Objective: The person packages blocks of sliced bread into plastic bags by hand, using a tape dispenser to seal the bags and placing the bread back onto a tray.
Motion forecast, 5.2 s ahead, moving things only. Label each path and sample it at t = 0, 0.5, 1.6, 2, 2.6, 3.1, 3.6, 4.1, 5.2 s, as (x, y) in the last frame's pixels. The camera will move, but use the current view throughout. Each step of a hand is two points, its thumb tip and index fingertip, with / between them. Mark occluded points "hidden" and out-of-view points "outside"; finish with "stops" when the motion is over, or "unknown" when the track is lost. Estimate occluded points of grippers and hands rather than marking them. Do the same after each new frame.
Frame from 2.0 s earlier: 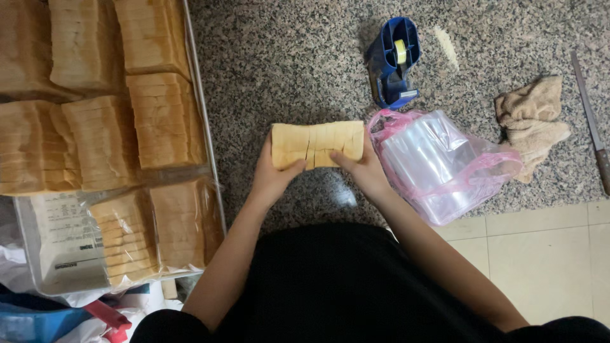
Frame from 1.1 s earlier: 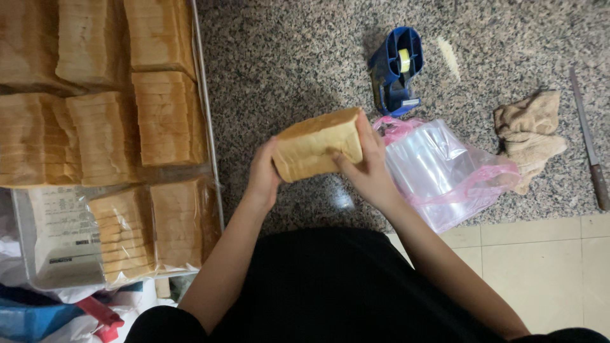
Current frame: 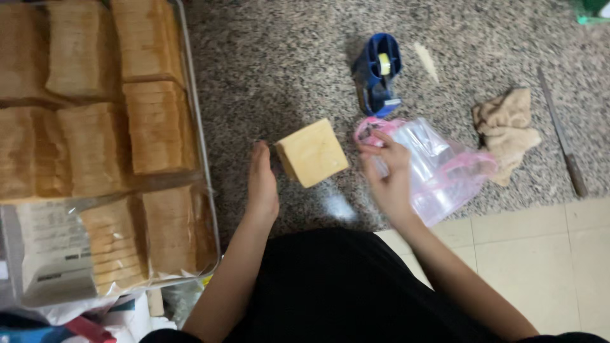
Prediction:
clear plastic bag: hidden (410, 152) (442, 163) (424, 156) (345, 203) (346, 198) (388, 185) (328, 114) (381, 210)
left hand: (261, 146)/(266, 143) (365, 168)/(365, 148) (451, 171)/(445, 172) (426, 129)/(419, 130) (361, 207)/(356, 195) (348, 188)/(362, 170) (334, 169)/(352, 167) (265, 104)/(275, 91) (314, 169)/(321, 167)
right hand: (364, 160)/(364, 150) (402, 182)/(414, 177) (469, 175)/(477, 157) (424, 193)/(433, 169) (382, 200)/(368, 167) (384, 170)/(378, 167) (435, 120)/(433, 135) (381, 136)/(379, 134) (373, 132)/(364, 136)

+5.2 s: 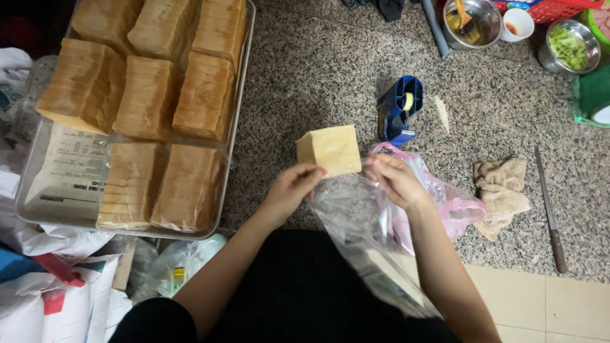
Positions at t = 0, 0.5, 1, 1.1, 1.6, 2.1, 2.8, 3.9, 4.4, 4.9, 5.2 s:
block of sliced bread: (330, 151) (330, 151) (330, 151) (330, 151) (330, 151) (330, 151) (331, 153) (324, 158) (321, 134) (309, 119) (317, 123)
clear plastic bag: (367, 233) (350, 194) (346, 185) (342, 182) (328, 165) (330, 168) (332, 164) (327, 159) (319, 115) (303, 110) (315, 123)
left hand: (319, 176)/(325, 178) (299, 133)/(301, 134) (295, 146)/(297, 150) (293, 148)/(293, 150) (300, 153)/(288, 152) (300, 176)/(299, 174) (305, 154)/(300, 129) (280, 140)/(282, 124) (289, 128)/(312, 132) (302, 166)/(294, 161) (297, 146)/(294, 154)
right hand: (376, 164)/(367, 166) (352, 116)/(347, 118) (348, 140)/(339, 142) (349, 140)/(338, 141) (346, 141)/(331, 139) (343, 169)/(342, 161) (345, 156)/(340, 144) (357, 145)/(334, 145) (340, 124)/(318, 130) (329, 161)/(329, 150) (347, 138)/(345, 140)

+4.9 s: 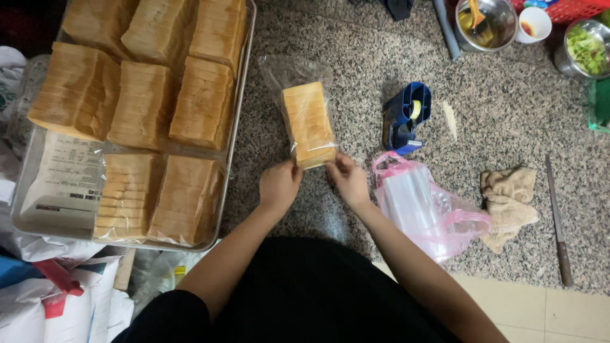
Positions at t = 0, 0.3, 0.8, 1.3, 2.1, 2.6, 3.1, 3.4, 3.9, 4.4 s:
block of sliced bread: (309, 124) (317, 132) (334, 159) (322, 169) (331, 185) (327, 195) (341, 201) (343, 194) (325, 187) (335, 179)
clear plastic bag: (304, 112) (315, 129) (339, 154) (326, 162) (331, 172) (329, 186) (342, 186) (343, 192) (331, 183) (342, 181)
left hand: (302, 172)/(294, 166) (296, 154)/(293, 162) (290, 161)/(290, 175) (295, 134)/(294, 149) (311, 149)/(338, 171) (311, 146)/(338, 169) (376, 245)/(339, 210) (363, 222)/(361, 222) (280, 164)/(292, 168) (297, 179)/(299, 184)
right hand: (330, 166)/(330, 155) (348, 146)/(346, 147) (405, 153)/(403, 164) (372, 189)/(372, 196) (365, 167)/(328, 167) (386, 159)/(361, 166) (352, 158)/(347, 104) (321, 176)/(317, 175) (382, 184)/(387, 186) (386, 164)/(396, 167)

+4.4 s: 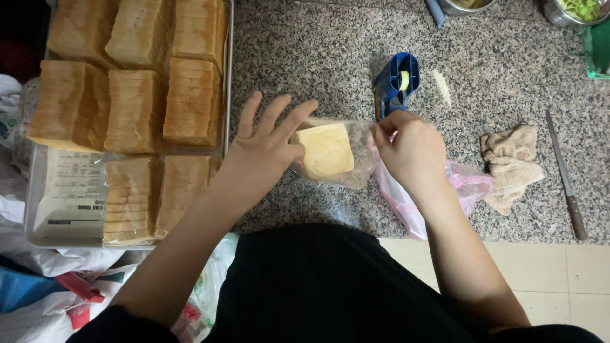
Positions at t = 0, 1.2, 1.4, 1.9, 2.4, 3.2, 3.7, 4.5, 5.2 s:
clear plastic bag: (332, 152) (319, 144) (323, 149) (321, 156) (328, 155) (328, 148) (326, 150) stops
left hand: (287, 156)/(289, 160) (280, 133)/(309, 129) (286, 131)/(310, 132) (306, 169)/(315, 164) (306, 192)/(298, 143) (315, 161)/(289, 133) (324, 158)/(282, 113) (297, 147)/(288, 113) (321, 159)/(284, 128)
right hand: (373, 130)/(384, 132) (346, 126)/(309, 138) (333, 141)/(308, 148) (362, 175)/(336, 162) (359, 187)/(373, 141) (343, 159)/(358, 133) (343, 161)/(356, 139) (348, 161)/(356, 138) (346, 166)/(360, 139)

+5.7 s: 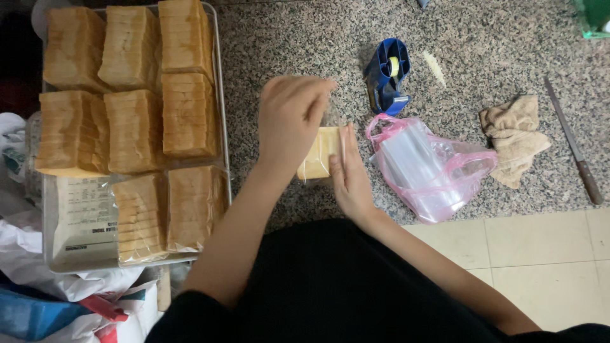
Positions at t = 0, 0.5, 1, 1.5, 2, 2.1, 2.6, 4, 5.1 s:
strip of clear tape: hidden hidden hidden hidden hidden hidden hidden (398, 104) (359, 135)
left hand: (328, 91)/(334, 84) (305, 171)/(284, 137) (325, 199)/(324, 165) (331, 186)/(333, 158) (327, 181)/(333, 154) (327, 182)/(333, 154) (326, 183)/(332, 152) (313, 182)/(318, 156) (313, 184)/(317, 156)
right hand: (334, 157)/(347, 127) (312, 179)/(316, 142) (340, 153)/(337, 130) (306, 131)/(297, 130) (318, 147)/(310, 119) (314, 147)/(310, 108) (321, 158)/(310, 116) (406, 86)/(399, 90) (364, 131)/(357, 136)

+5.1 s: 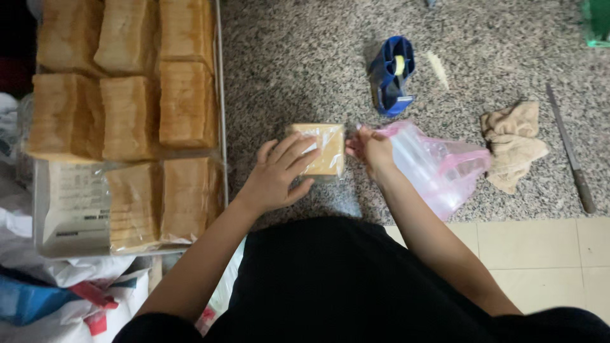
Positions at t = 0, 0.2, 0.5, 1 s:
strip of clear tape: (358, 133) (363, 139) (335, 167) (318, 177)
left hand: (310, 181)/(316, 152) (310, 179)/(314, 147) (309, 181)/(305, 145) (309, 183)/(315, 157)
right hand: (364, 129)/(357, 134) (369, 136)/(366, 137) (341, 169)/(356, 162) (339, 176)/(327, 176)

